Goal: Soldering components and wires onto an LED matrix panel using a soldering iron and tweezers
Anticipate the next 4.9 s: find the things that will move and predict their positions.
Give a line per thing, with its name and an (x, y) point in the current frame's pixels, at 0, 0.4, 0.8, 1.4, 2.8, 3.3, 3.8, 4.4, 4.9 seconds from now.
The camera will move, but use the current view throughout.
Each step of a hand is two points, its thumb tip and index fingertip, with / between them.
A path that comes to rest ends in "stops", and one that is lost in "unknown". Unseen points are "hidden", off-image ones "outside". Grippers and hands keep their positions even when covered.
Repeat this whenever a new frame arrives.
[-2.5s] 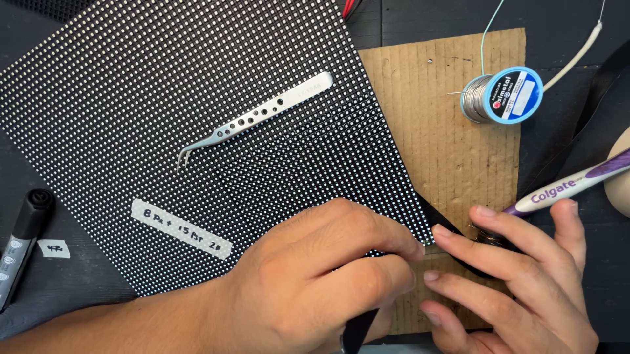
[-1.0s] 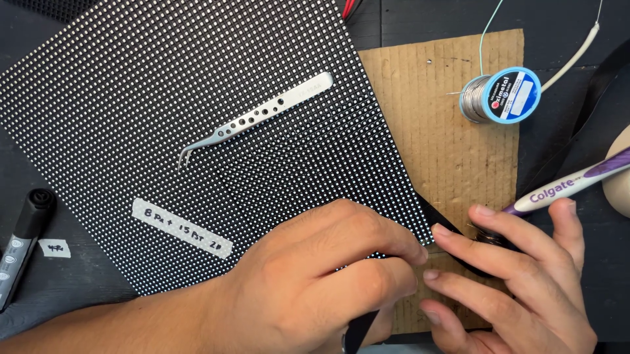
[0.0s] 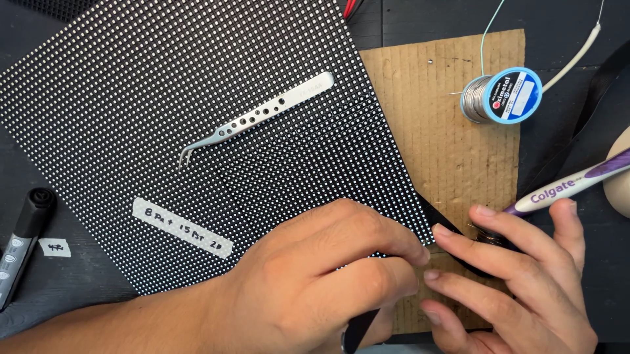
black tweezers: (362, 324) (363, 323) (363, 323) (360, 321) (353, 299) (357, 306) (373, 343) (373, 335) (370, 329)
left hand: (408, 292)/(419, 281) (401, 305)/(420, 281) (403, 305)/(423, 279) (413, 288)/(413, 280) (393, 279)/(403, 278) (398, 305)/(405, 315) (408, 336)/outside (407, 326)/(414, 345) (403, 328)/(413, 343)

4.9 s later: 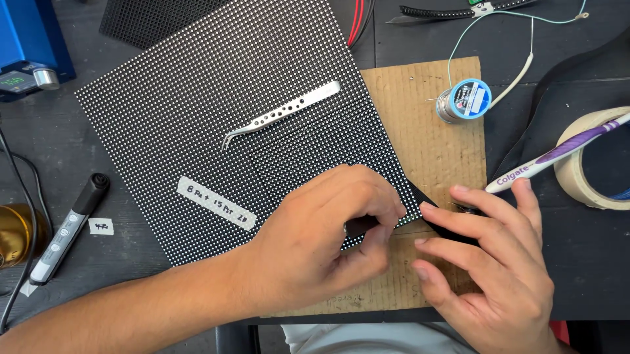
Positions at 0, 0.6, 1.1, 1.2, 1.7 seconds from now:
black tweezers: (362, 224) (359, 221) (360, 222) (357, 216) (353, 185)
left hand: (384, 226)/(389, 226) (383, 226)/(388, 224) (380, 228)/(389, 225) (382, 224)/(387, 223) (398, 228)/(405, 169)
right hand: (418, 260)/(420, 245) (418, 259)/(420, 245) (417, 259)/(421, 246) (419, 259)/(423, 248) (515, 347)/(507, 337)

